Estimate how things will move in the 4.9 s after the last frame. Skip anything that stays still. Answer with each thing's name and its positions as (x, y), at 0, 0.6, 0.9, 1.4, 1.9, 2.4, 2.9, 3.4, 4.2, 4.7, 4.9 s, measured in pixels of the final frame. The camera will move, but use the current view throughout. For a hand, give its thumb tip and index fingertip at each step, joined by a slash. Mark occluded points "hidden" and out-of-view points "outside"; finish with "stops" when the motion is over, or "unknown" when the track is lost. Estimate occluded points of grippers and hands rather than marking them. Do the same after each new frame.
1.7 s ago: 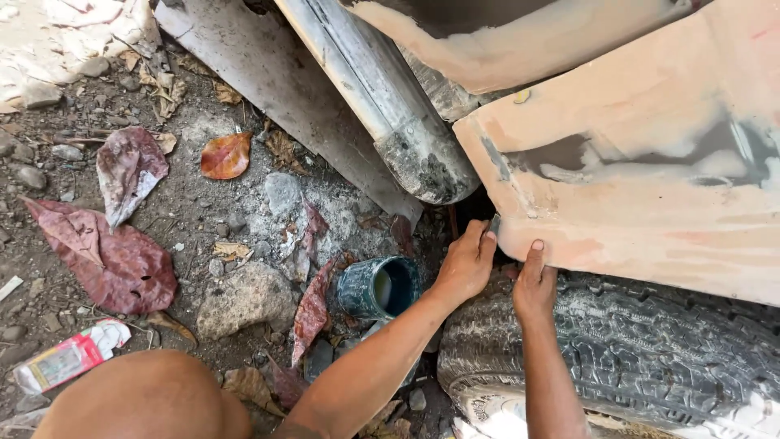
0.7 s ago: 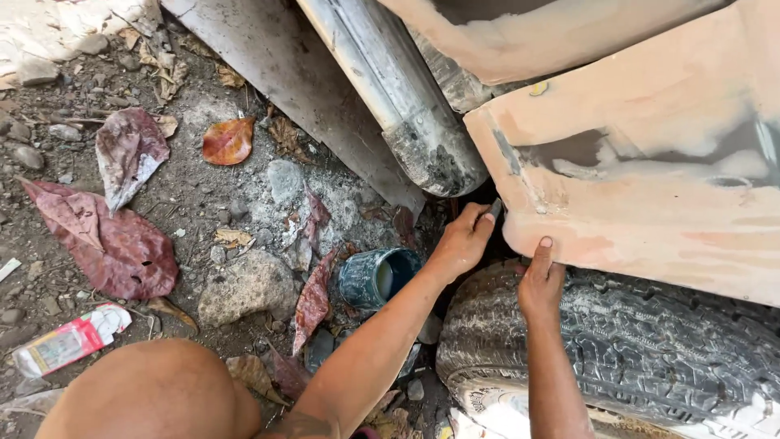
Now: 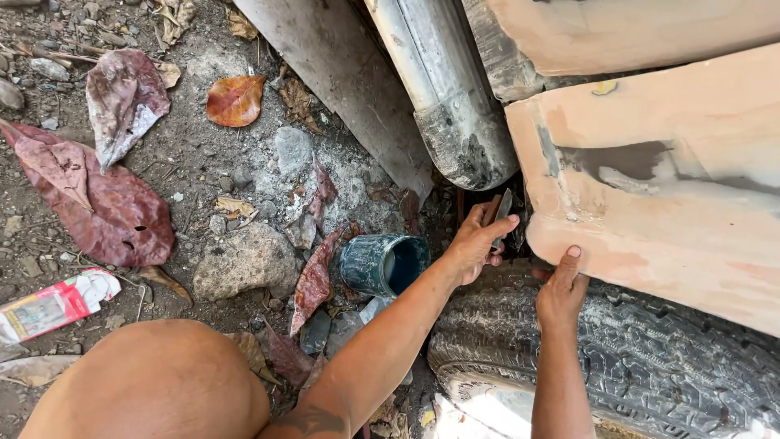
small dark sanding block: (502, 212) (517, 201) (516, 192) (554, 227) (534, 169) (539, 187) (550, 207) (536, 177) (586, 242) (527, 188) (522, 177)
left hand: (516, 218)/(501, 211) (522, 211)/(509, 193) (522, 204)/(510, 179) (550, 253)/(552, 222) (524, 188)/(534, 152) (531, 207)/(537, 188) (531, 224)/(551, 207) (525, 198)/(531, 163) (564, 257)/(591, 236) (527, 207)/(524, 169) (530, 195)/(521, 160)
right hand: (575, 252)/(574, 248) (569, 246)/(567, 248) (567, 248)/(563, 246) (559, 244)/(548, 247) (565, 280)/(601, 289) (581, 290)/(619, 282) (571, 297)/(613, 278) (554, 305)/(606, 285) (566, 320)/(608, 296) (581, 321)/(625, 301) (525, 286)/(561, 247)

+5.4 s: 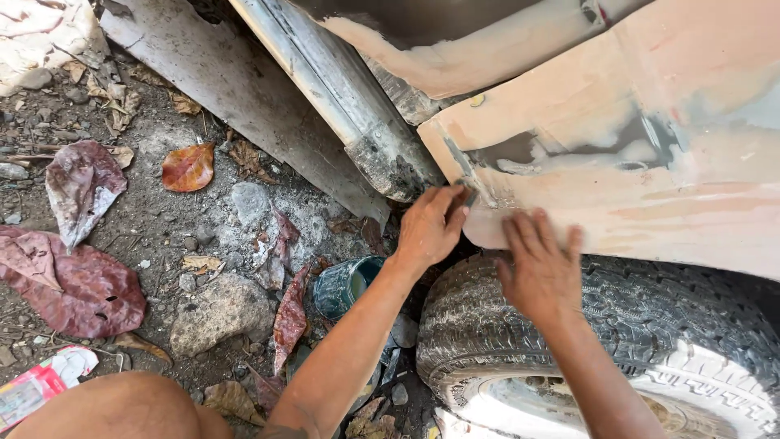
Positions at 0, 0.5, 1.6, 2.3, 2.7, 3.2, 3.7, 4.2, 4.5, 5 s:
small dark sanding block: (463, 196) (476, 217) (511, 212) (489, 216) (476, 213) (490, 215) (501, 212) (471, 213) (499, 222) (463, 215)
left hand: (463, 212)/(460, 190) (465, 234)/(477, 217) (495, 228)/(511, 209) (473, 226)/(495, 216) (467, 227)/(481, 210) (497, 230)/(489, 211) (507, 223)/(500, 209) (477, 224)/(472, 208) (504, 238)/(502, 216) (468, 222)/(458, 216)
right hand: (498, 263)/(507, 220) (504, 240)/(550, 208) (504, 240)/(536, 230) (502, 243)/(533, 233) (503, 240)/(541, 232) (504, 239)/(539, 233) (510, 238)/(537, 234) (522, 240)/(544, 236) (522, 238)/(540, 236) (528, 239)/(533, 237)

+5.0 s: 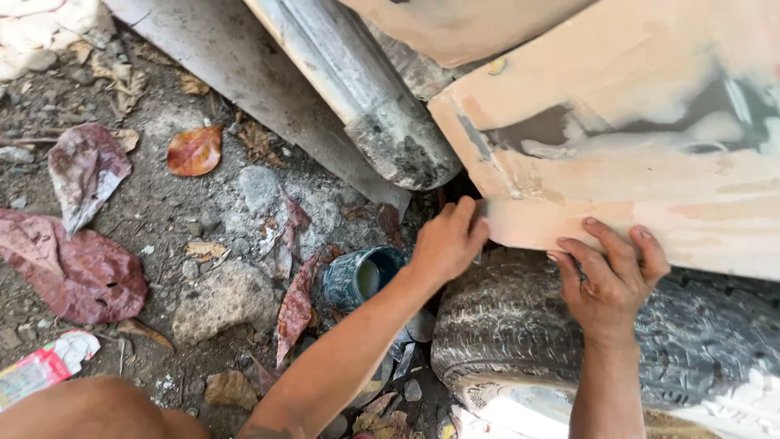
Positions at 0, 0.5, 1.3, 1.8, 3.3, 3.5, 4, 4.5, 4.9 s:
small dark sanding block: (477, 212) (505, 226) (515, 238) (520, 244) (515, 234) (488, 219) (524, 243) (496, 229) (487, 228)
left hand: (482, 221)/(471, 213) (514, 242)/(506, 227) (526, 261)/(517, 246) (526, 260)/(524, 241) (518, 249)/(516, 233) (492, 233)/(489, 220) (527, 263)/(517, 250) (501, 243)/(500, 228) (489, 238)/(488, 221)

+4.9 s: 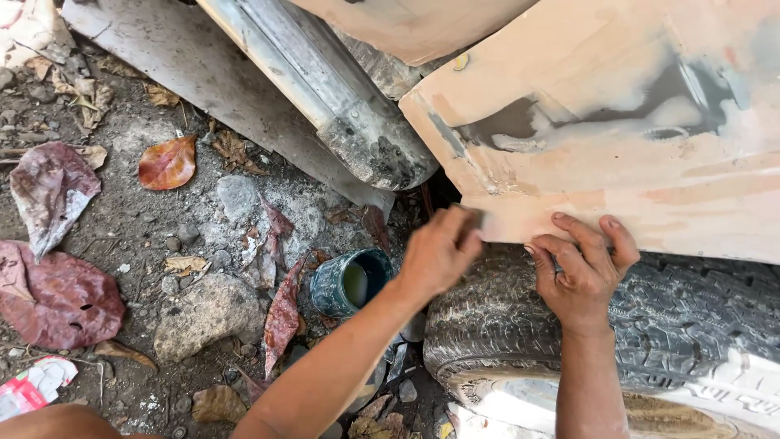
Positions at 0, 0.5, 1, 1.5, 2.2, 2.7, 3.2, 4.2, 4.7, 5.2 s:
small dark sanding block: (470, 221) (469, 221) (495, 236) (473, 219) (499, 212) (476, 209) (475, 221) (518, 216) (488, 216) (467, 235)
left hand: (473, 231)/(471, 214) (472, 233)/(469, 217) (500, 254)/(493, 241) (473, 230)/(475, 210) (502, 225)/(496, 207) (480, 221)/(472, 204) (483, 225)/(472, 209) (527, 229)/(514, 211) (498, 228)/(486, 210) (479, 221)/(479, 213)

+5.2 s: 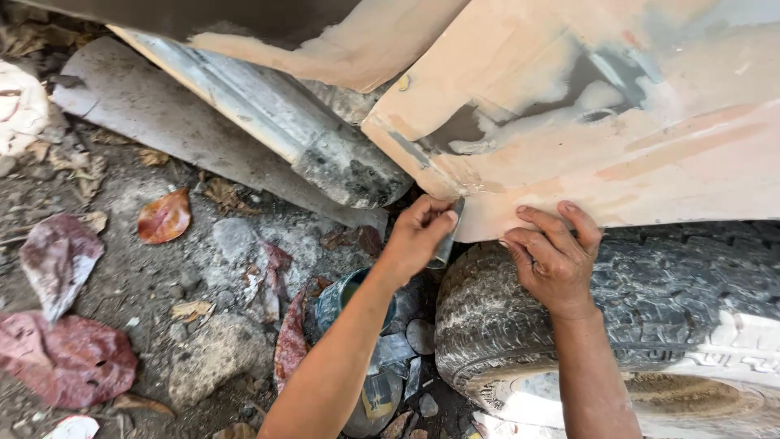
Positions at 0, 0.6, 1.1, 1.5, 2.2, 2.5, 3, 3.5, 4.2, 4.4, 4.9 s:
small dark sanding block: (446, 232) (443, 228) (447, 214) (459, 205) (459, 202) (461, 228) (463, 206) (461, 201) (461, 206) (450, 234) (442, 216)
left hand: (454, 217)/(455, 209) (448, 220)/(442, 201) (444, 233)/(449, 210) (463, 226)/(460, 204) (464, 218)/(456, 194) (466, 248)/(459, 222) (468, 220)/(462, 199) (470, 216)/(459, 193) (472, 232)/(455, 190) (459, 257)/(446, 218) (450, 231)/(438, 203)
right hand: (503, 235)/(508, 237) (503, 230)/(508, 234) (500, 230)/(506, 231) (498, 228)/(505, 232) (508, 219)/(508, 228) stops

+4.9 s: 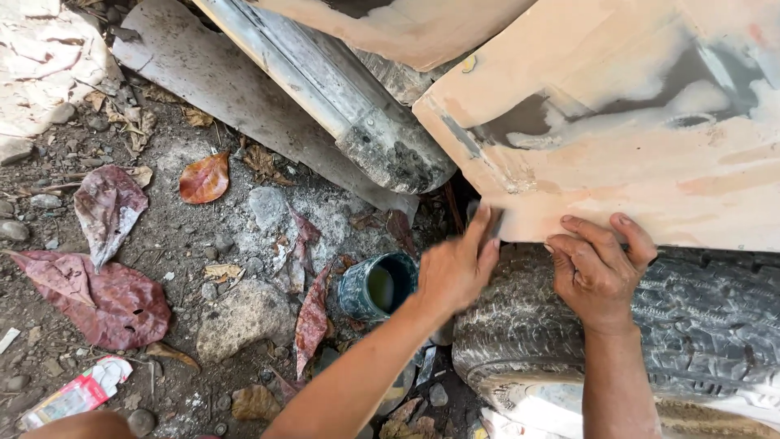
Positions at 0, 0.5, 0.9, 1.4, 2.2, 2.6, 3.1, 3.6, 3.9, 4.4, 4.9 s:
small dark sanding block: (485, 221) (477, 211) (479, 215) (479, 235) (475, 218) (472, 215) (475, 216) (460, 227) (463, 229) (475, 225) (471, 225)
left hand: (492, 238)/(481, 206) (486, 226)/(471, 195) (488, 237)/(472, 203) (486, 255)/(471, 220) (478, 233)/(470, 207) (476, 228)/(467, 204) (479, 230)/(473, 203) (449, 224)/(464, 225) (452, 221)/(472, 218) (474, 243)/(464, 217) (468, 238)/(461, 217)

